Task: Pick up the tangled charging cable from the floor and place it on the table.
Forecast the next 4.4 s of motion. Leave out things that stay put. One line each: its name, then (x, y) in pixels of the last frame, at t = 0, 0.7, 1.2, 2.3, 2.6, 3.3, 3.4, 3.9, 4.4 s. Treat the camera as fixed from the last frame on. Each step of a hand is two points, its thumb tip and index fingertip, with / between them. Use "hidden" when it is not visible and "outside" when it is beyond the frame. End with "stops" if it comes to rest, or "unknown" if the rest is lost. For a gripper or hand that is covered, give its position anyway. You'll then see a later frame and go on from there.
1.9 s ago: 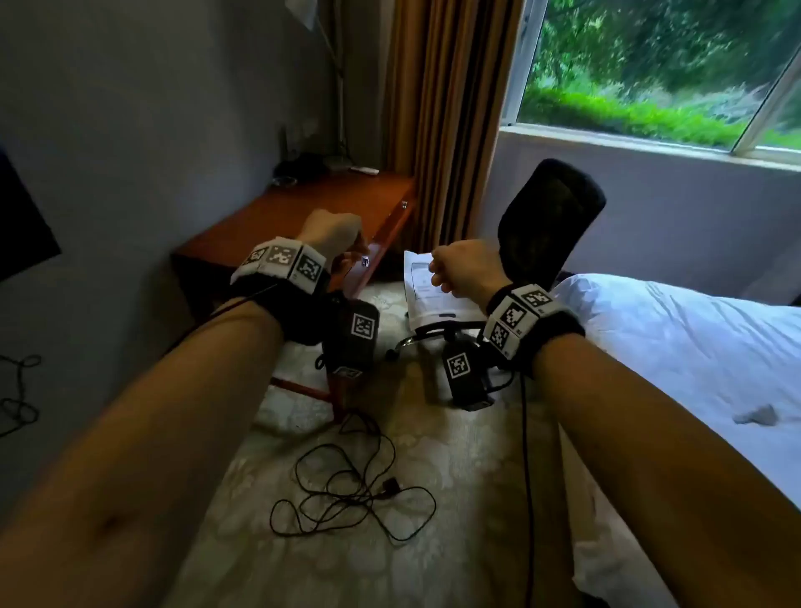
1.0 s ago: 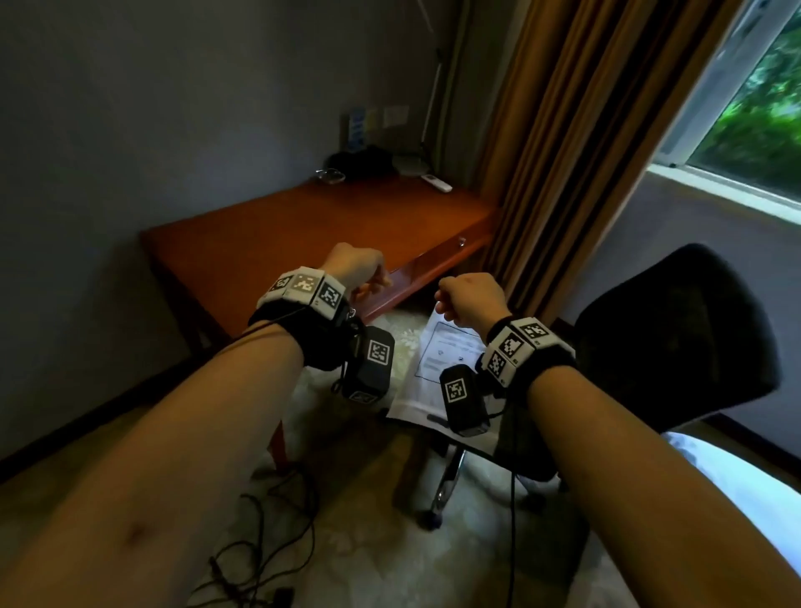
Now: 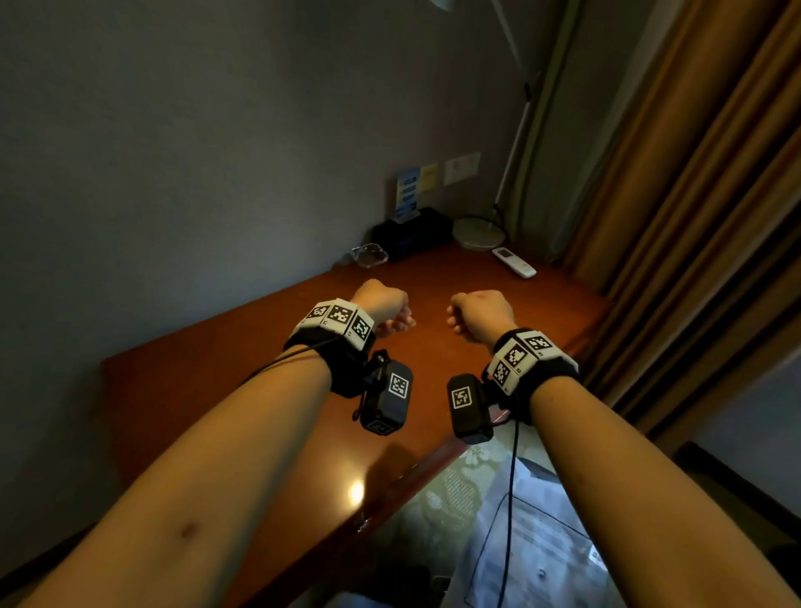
left hand: (403, 306)/(408, 316) (369, 239)/(376, 242) (354, 279)/(362, 282) (314, 313)/(323, 314) (319, 307)/(327, 306) (344, 309)/(353, 307) (349, 310)/(358, 309) (306, 404)/(315, 400) outside
right hand: (456, 299)/(448, 312) (404, 233)/(403, 243) (373, 284)/(377, 292) (326, 315)/(332, 325) (325, 310)/(331, 319) (349, 311)/(352, 319) (356, 311)/(361, 318) (347, 361)/(354, 371) outside

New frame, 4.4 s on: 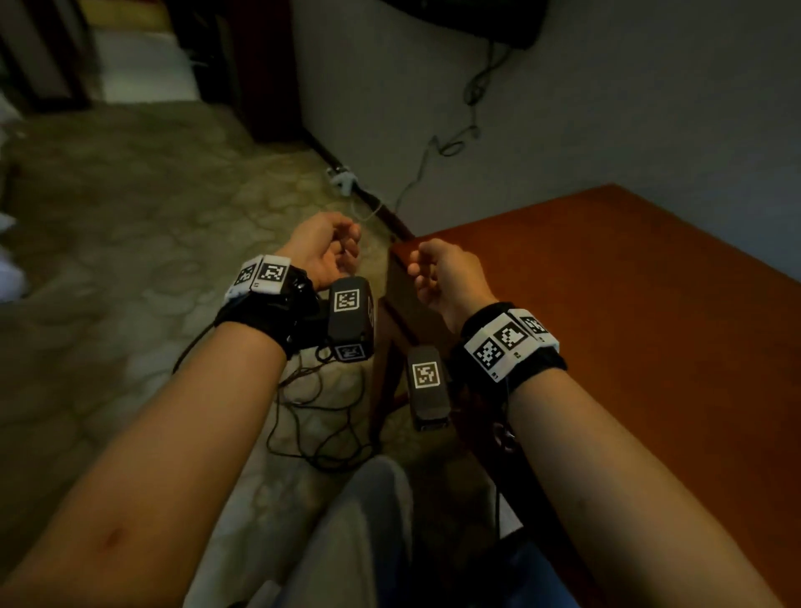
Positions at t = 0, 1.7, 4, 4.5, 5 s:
black charging cable with plug adapter: (319, 420) (287, 386) (289, 382) (298, 394) (295, 378)
left hand: (351, 225)/(355, 230) (276, 426)/(285, 424) unknown
right hand: (422, 247)/(412, 256) (335, 415)/(330, 419) (292, 394)/(294, 396) (298, 419)/(298, 410) (297, 379)/(305, 383)

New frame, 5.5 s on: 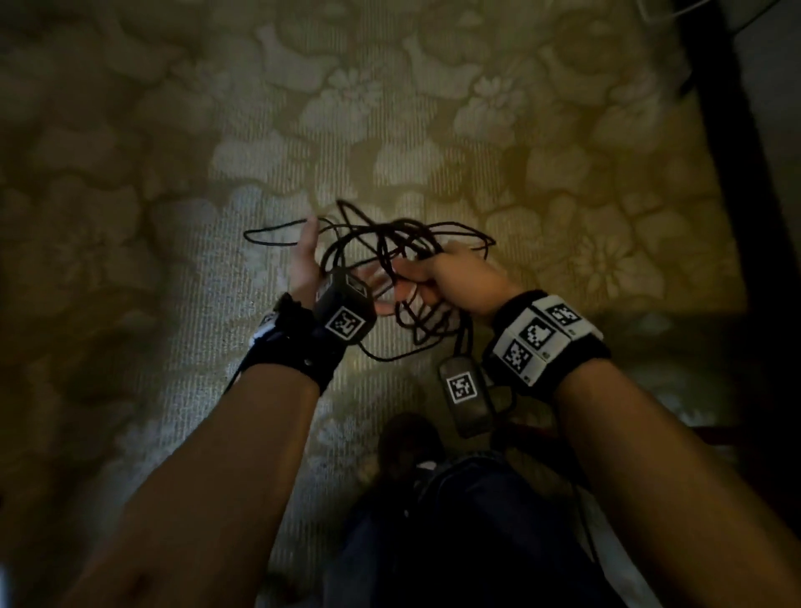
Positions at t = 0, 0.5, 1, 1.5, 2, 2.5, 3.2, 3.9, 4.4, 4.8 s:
black charging cable with plug adapter: (394, 257) (386, 272) (380, 277) (382, 257) outside hidden hidden hidden hidden hidden
left hand: (321, 215)/(385, 257) (319, 283)/(330, 298) (328, 326)/(331, 333) (335, 302)/(344, 319) (268, 140)/(270, 164) unknown
right hand: (401, 262)/(407, 291) (402, 307)/(407, 303) (370, 331)/(371, 324) (374, 273)/(380, 286) unknown

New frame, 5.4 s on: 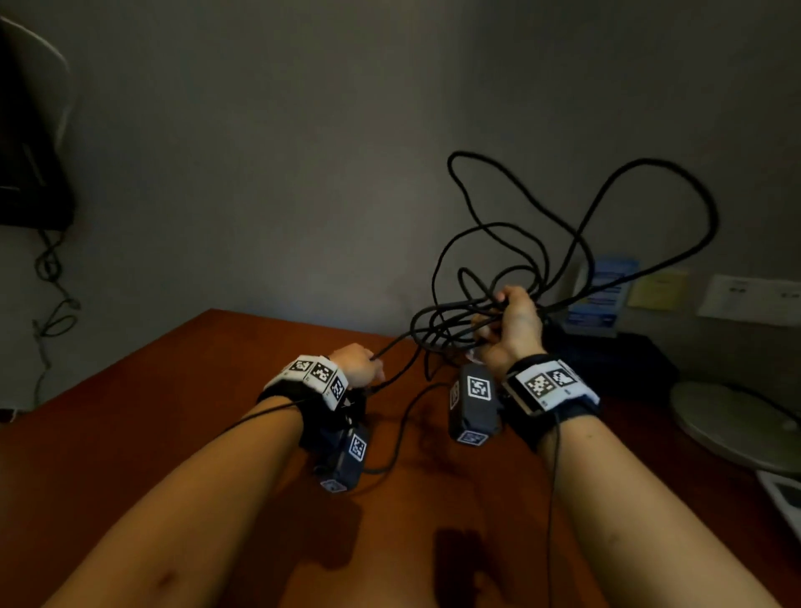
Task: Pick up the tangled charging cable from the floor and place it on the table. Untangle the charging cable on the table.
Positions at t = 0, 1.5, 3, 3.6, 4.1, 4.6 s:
black charging cable with plug adapter: (513, 282) (432, 383) (514, 408) (503, 428) (523, 428) (527, 452)
left hand: (383, 363)/(383, 379) (344, 396)/(330, 378) (408, 416)/(366, 395) (389, 404)/(388, 395) (376, 407)/(385, 403) (379, 427)/(390, 429)
right hand: (497, 296)/(500, 305) (409, 361)/(419, 377) (600, 395)/(628, 454) (387, 417)/(375, 380) (505, 390)/(528, 406) (423, 440)/(410, 399)

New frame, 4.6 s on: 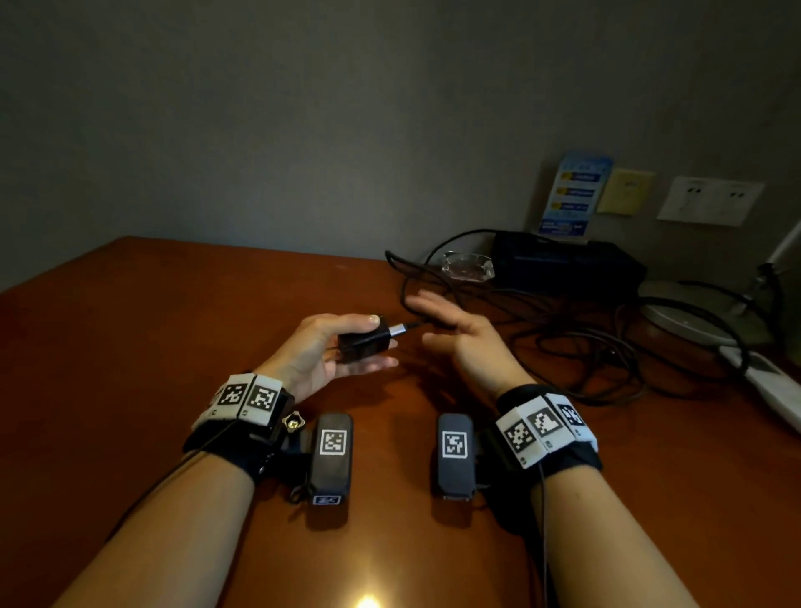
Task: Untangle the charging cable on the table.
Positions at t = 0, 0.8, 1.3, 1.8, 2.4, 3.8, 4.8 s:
black charging cable with plug adapter: (544, 332) (548, 327) (545, 334) (541, 337) (527, 329) (523, 333) (485, 326)
left hand: (378, 322)/(387, 330) (363, 320)/(320, 300) (346, 321)/(316, 301) (415, 329)/(397, 348) (316, 288)/(312, 297) (179, 319)/(108, 328) (252, 287)/(246, 271)
right hand: (423, 340)/(407, 294) (434, 313)/(427, 321) (435, 312)/(427, 327) (404, 334)/(400, 336) (446, 316)/(443, 320) (460, 322)/(455, 330) (396, 306)/(396, 316)

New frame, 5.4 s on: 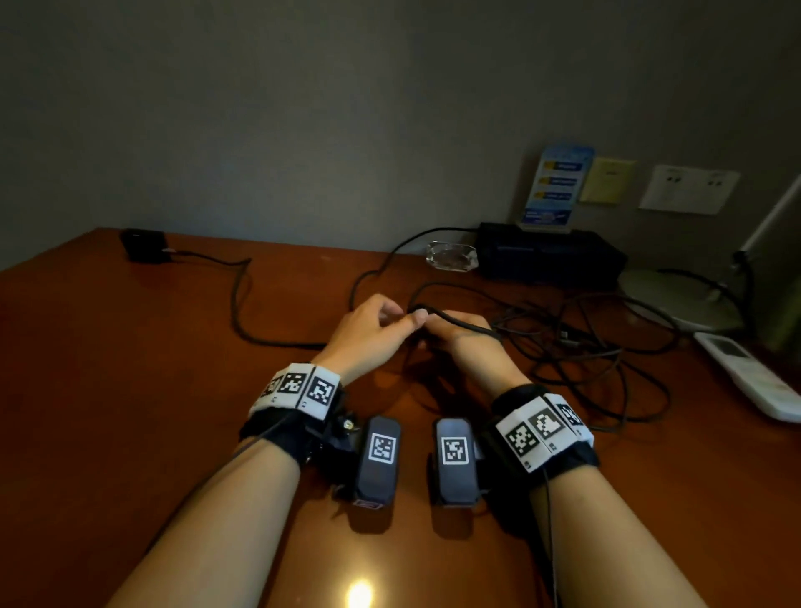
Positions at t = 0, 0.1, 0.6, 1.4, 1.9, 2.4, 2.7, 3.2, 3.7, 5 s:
black charging cable with plug adapter: (519, 332) (520, 330) (513, 324) (500, 321) (488, 326) (485, 336) (485, 332) (484, 336) (485, 328) (486, 326)
left hand: (424, 313)/(405, 320) (419, 319)/(398, 348) (358, 283)/(350, 315) (357, 291)/(367, 295) (354, 287)/(342, 318) (263, 276)/(252, 282) (285, 276)/(280, 317) (391, 294)/(390, 297) (360, 287)/(353, 287) (433, 318)/(439, 318)
right hand: (421, 319)/(414, 331) (429, 329)/(417, 326) (466, 315)/(457, 322) (483, 280)/(423, 303) (511, 287)/(453, 276) (493, 270)/(425, 325) (462, 308)/(454, 333) (431, 319)/(445, 337) (435, 308)/(437, 318) (434, 321)/(421, 314)

